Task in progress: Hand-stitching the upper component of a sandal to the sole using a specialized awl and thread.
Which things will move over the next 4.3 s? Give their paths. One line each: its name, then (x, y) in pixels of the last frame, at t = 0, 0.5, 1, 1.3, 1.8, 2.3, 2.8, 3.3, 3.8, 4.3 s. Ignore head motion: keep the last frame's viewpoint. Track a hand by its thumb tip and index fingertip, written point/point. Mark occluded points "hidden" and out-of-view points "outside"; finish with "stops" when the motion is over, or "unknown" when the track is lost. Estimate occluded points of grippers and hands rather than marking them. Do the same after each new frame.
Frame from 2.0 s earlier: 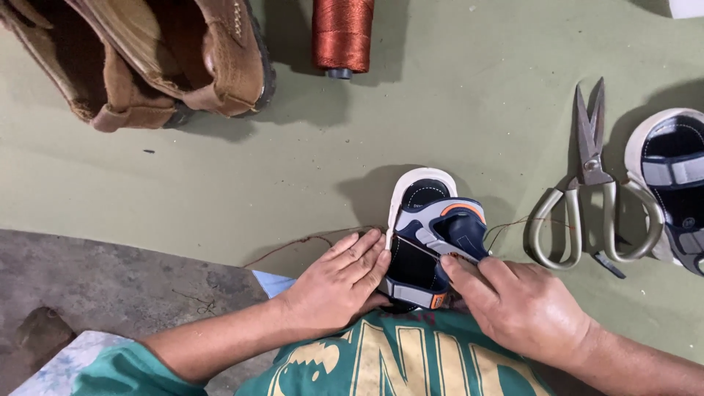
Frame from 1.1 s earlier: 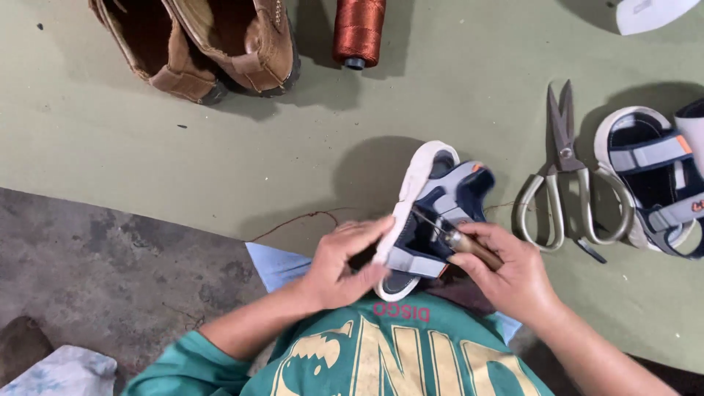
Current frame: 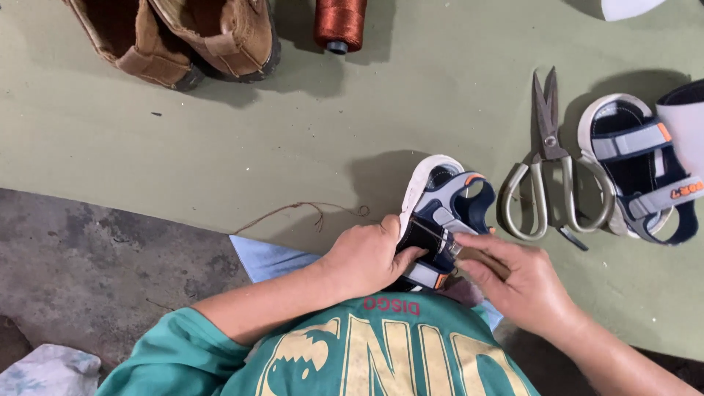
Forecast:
navy and grey sandal with white sole: (440, 222) (439, 217) (437, 214) (436, 224) (426, 238) (426, 240) (426, 242) (426, 241) (422, 240) (404, 253)
wooden-handled awl: (456, 251) (449, 245) (445, 241) (443, 245) (440, 259) (439, 261) (437, 262) (437, 262) (434, 263) (415, 268)
strand of brown thread: (310, 205) (310, 205) (310, 205) (310, 205) (310, 205) (302, 206) (296, 212) (303, 214) (365, 210) (280, 229)
left hand: (422, 251)/(389, 239) (419, 248)/(387, 239) (421, 246)/(389, 236) (418, 252)/(389, 239) (363, 236)/(363, 207) (382, 227)/(387, 229) (384, 210)/(385, 217) (374, 226)/(375, 233) (346, 201)/(351, 201) (435, 213)/(436, 171)
right hand: (464, 268)/(457, 239) (456, 259)/(448, 237) (449, 256)/(442, 232) (449, 252)/(440, 235) (441, 275)/(438, 247) (442, 279)/(435, 250) (441, 280)/(434, 252) (441, 280)/(436, 251) (438, 280)/(430, 251) (419, 285)/(411, 253)

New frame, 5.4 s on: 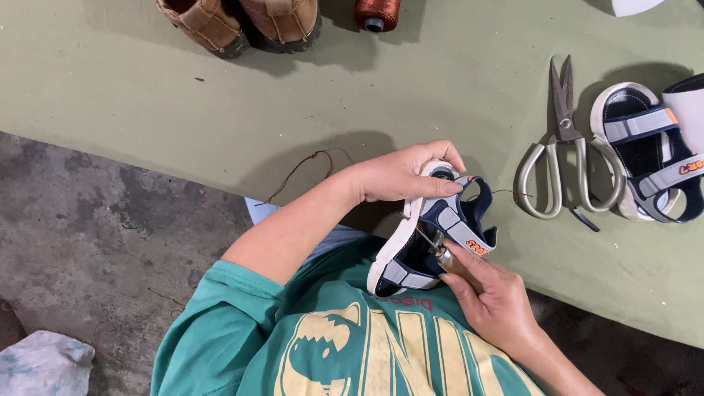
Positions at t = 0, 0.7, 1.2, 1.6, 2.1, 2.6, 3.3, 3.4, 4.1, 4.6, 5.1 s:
navy and grey sandal with white sole: (429, 231) (440, 213) (441, 214) (440, 213) (439, 214) (437, 217) (437, 216) (440, 213) (451, 216) stops
wooden-handled awl: (443, 254) (449, 244) (450, 242) (449, 243) (447, 242) (446, 242) (445, 242) (447, 239) (444, 251) stops
strand of brown thread: (319, 153) (319, 153) (335, 166) (333, 165) (328, 167) hidden hidden hidden (358, 192) stops
left hand: (458, 188)/(459, 177) (414, 189)/(422, 193) (409, 193)/(412, 197) (406, 186)/(407, 190) (400, 185)/(407, 189) (441, 164)/(465, 153) (398, 190)/(412, 175) (407, 200)/(418, 184) (410, 224)/(411, 212) (407, 224)/(400, 210) (408, 219)/(408, 204)
right hand: (449, 278)/(450, 243) (455, 261)/(449, 232) (453, 259)/(448, 230) (453, 259)/(449, 230) (448, 262)/(448, 232) (447, 263)/(454, 230) (446, 263)/(449, 229) (447, 261)/(451, 230) (446, 266)/(433, 238) (443, 268)/(441, 233) (445, 264)/(442, 230)

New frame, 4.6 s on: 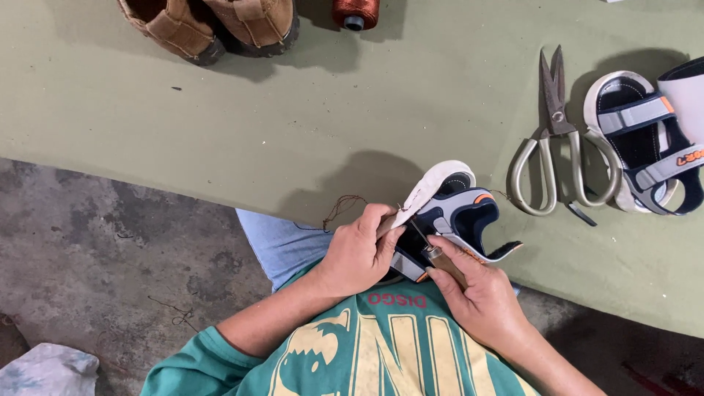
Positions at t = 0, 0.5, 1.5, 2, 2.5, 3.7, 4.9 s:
strand of brown thread: (343, 199) (343, 199) (343, 199) (400, 207) (402, 205) (403, 202) (339, 192)
left hand: (397, 229)/(390, 214) (398, 224)/(397, 208) (401, 222)/(402, 206) (399, 218)/(403, 213) (396, 206)/(398, 213) (398, 204)/(402, 209) (414, 233)/(408, 206)

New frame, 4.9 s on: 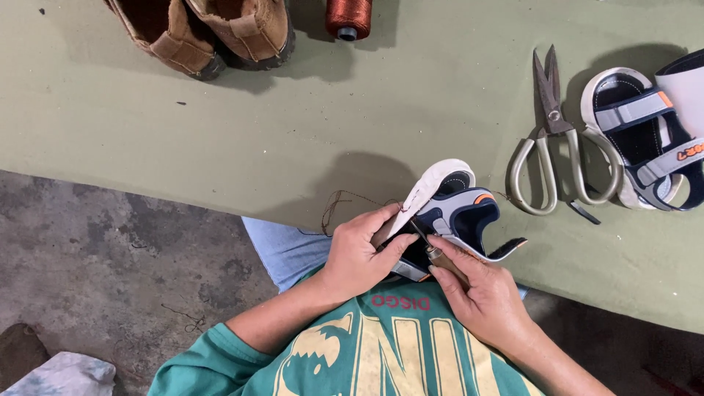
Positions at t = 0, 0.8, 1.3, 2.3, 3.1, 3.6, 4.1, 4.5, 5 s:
strand of brown thread: (338, 197) (338, 197) (338, 197) (338, 198) (398, 207) (400, 205) (400, 205) (336, 201) (336, 201)
left hand: (410, 234)/(404, 207) (404, 234)/(406, 217) (406, 233)/(407, 213) (391, 223)/(399, 208) (389, 211)/(395, 213) (394, 209)/(398, 208) (392, 205)/(396, 207) (397, 227)/(397, 211) (399, 229)/(400, 206)
right hand: (439, 271)/(432, 236) (444, 281)/(439, 252) (446, 283)/(442, 247) (441, 271)/(427, 243) stops

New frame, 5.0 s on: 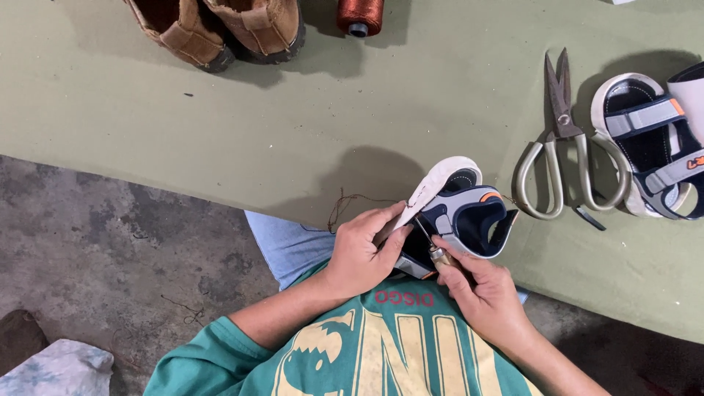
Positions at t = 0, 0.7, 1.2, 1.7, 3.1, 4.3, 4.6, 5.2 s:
navy and grey sandal with white sole: (447, 216) (445, 225) (449, 231) (418, 214) (408, 198) stops
wooden-handled awl: (439, 255) (442, 264) (456, 277) (487, 302) (466, 293) (468, 288) (465, 287) (467, 282)
strand of brown thread: (342, 197) (342, 197) (342, 197) hidden (458, 201) (418, 229) (418, 233) (405, 227)
left hand: (405, 228)/(406, 204) (406, 231)/(410, 211) (410, 236)/(414, 219) (385, 218)/(376, 226) (401, 196)/(403, 180) (396, 215)/(398, 208) (405, 226)/(404, 224) (388, 232)/(383, 236)
right hand: (444, 269)/(435, 240) (448, 282)/(442, 252) (461, 294)/(459, 263) (493, 305)/(472, 280) (475, 306)/(457, 274) (481, 303)/(461, 270) (477, 302)/(457, 268) (475, 301)/(465, 263)

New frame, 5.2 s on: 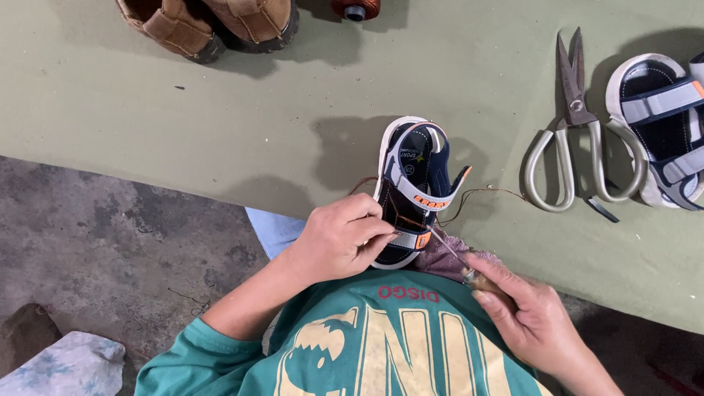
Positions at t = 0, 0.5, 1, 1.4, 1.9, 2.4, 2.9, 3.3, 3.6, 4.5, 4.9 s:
wooden-handled awl: (474, 277) (478, 279) (473, 284) (467, 278) (467, 277) (467, 266) (456, 255) (465, 256) (492, 270) (515, 243) (500, 243)
strand of brown thread: (409, 221) (407, 220) (398, 221) (436, 222) (437, 222) (439, 220) (439, 221) (440, 222) (441, 221) (464, 192) (465, 190)
left hand: (391, 228)/(387, 232) (394, 237)/(390, 241) (355, 212)/(372, 218) (403, 220)/(368, 214) (419, 225)/(409, 214) (409, 225)/(411, 205) (415, 229)/(414, 206) (411, 222)/(414, 221) (405, 219)/(419, 213) (411, 214)/(398, 213) (408, 205)/(393, 212)
right hand: (482, 297)/(473, 257) (481, 298)/(475, 259) (471, 299)/(469, 265) (467, 296)/(463, 263) (466, 297)/(463, 259) (473, 287)/(469, 245) (459, 276)/(459, 237) (466, 278)/(468, 240) (496, 294)/(492, 254) (511, 263)/(521, 228) (498, 264)/(506, 229)

